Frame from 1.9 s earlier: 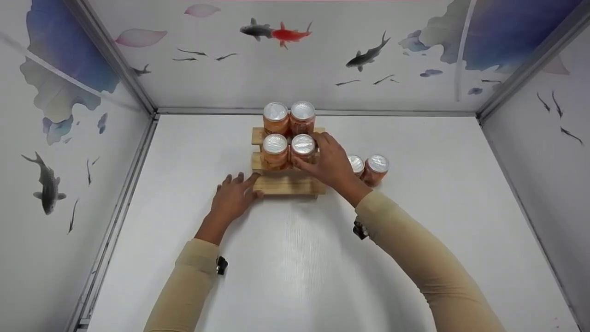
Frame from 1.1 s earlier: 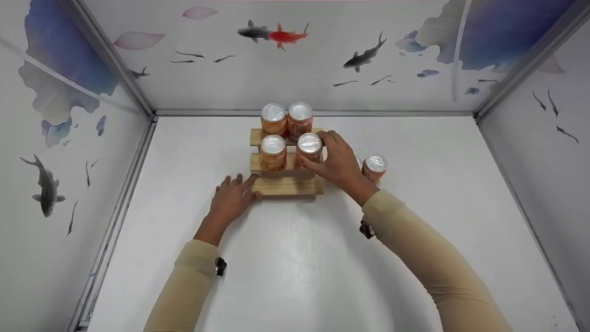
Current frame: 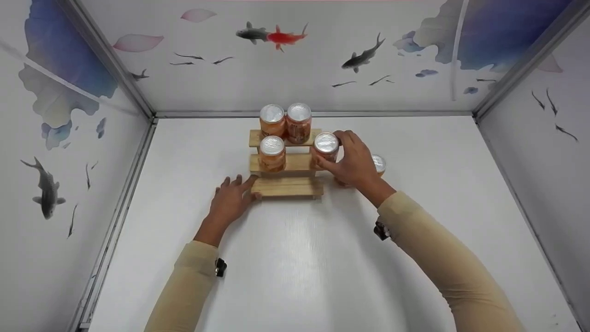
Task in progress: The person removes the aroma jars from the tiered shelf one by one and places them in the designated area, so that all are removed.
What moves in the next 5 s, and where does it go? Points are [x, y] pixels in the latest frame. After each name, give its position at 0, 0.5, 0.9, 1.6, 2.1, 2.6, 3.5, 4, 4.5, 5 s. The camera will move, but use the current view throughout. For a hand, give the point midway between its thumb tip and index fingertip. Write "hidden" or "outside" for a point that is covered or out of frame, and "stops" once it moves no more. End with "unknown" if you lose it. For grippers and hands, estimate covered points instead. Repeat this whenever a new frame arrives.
orange aroma jar with silver lid: [325, 148] [334, 147] [340, 147] [350, 147] [359, 147] [367, 147] [388, 150] [397, 149] [402, 150] [406, 152]
right hand: [328, 149] [338, 148] [344, 148] [354, 148] [361, 147] [369, 148] [392, 148] [401, 147] [406, 148] [410, 150]

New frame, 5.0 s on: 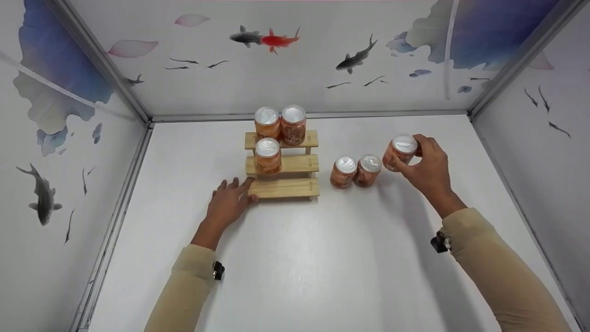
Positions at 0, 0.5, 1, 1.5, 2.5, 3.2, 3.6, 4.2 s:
orange aroma jar with silver lid: [401, 151] [398, 157] [396, 164] [394, 168] stops
right hand: [404, 149] [402, 155] [398, 162] [397, 167] [396, 169] [397, 169] [399, 164] [386, 155]

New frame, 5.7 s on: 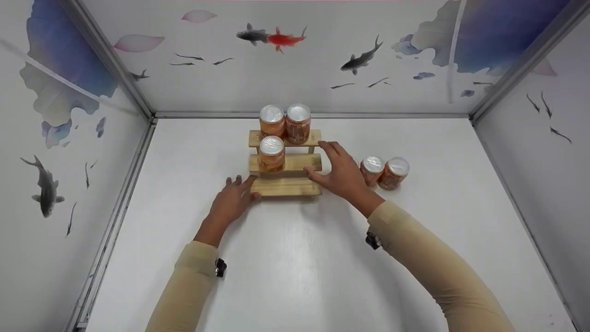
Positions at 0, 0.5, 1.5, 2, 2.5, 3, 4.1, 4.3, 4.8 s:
orange aroma jar with silver lid: [272, 153] [272, 153] [272, 152] [272, 153] [276, 153] [281, 154] [296, 160] [299, 160] [306, 164]
right hand: [316, 157] [300, 155] [275, 151] [275, 151] [278, 151] [283, 151] [298, 157] [301, 158] [307, 161]

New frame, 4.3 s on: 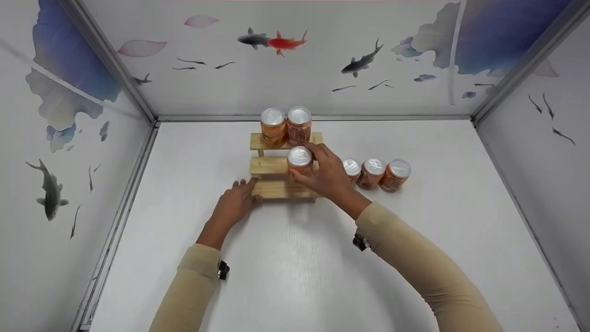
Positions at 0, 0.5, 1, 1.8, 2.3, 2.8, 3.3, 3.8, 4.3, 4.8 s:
orange aroma jar with silver lid: [301, 162] [307, 166] [312, 168] [321, 175] [328, 179] [335, 183] [340, 188] [345, 194] stops
right hand: [302, 160] [308, 164] [314, 166] [325, 174] [331, 178] [337, 183] [343, 187] [347, 193] stops

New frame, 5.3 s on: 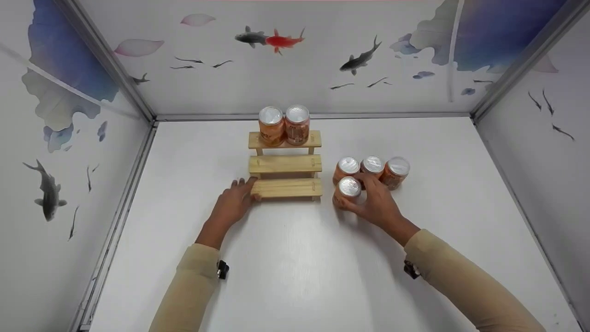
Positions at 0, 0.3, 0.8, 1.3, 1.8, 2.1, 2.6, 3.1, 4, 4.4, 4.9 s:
right hand: [350, 190] [351, 190] [350, 190] [352, 179] [346, 165] [339, 158] [330, 147] [321, 142] [307, 130] [304, 126] [301, 123]

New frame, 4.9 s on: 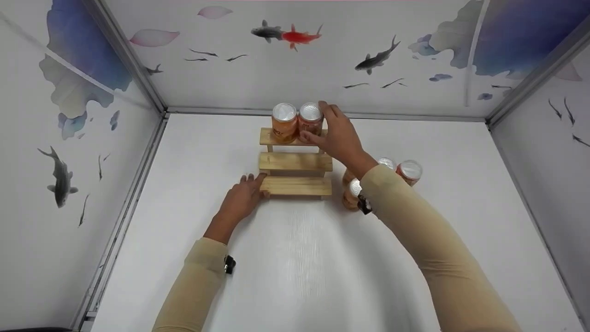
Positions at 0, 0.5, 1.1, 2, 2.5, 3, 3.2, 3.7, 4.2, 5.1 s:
reddish-brown aroma jar with silver lid: [311, 120] [310, 120] [314, 120] [339, 130] [350, 137] [360, 144] [364, 146] [373, 152] [383, 160] [395, 173]
right hand: [314, 121] [314, 118] [318, 118] [341, 128] [352, 135] [363, 141] [367, 144] [376, 149] [387, 156] [397, 170]

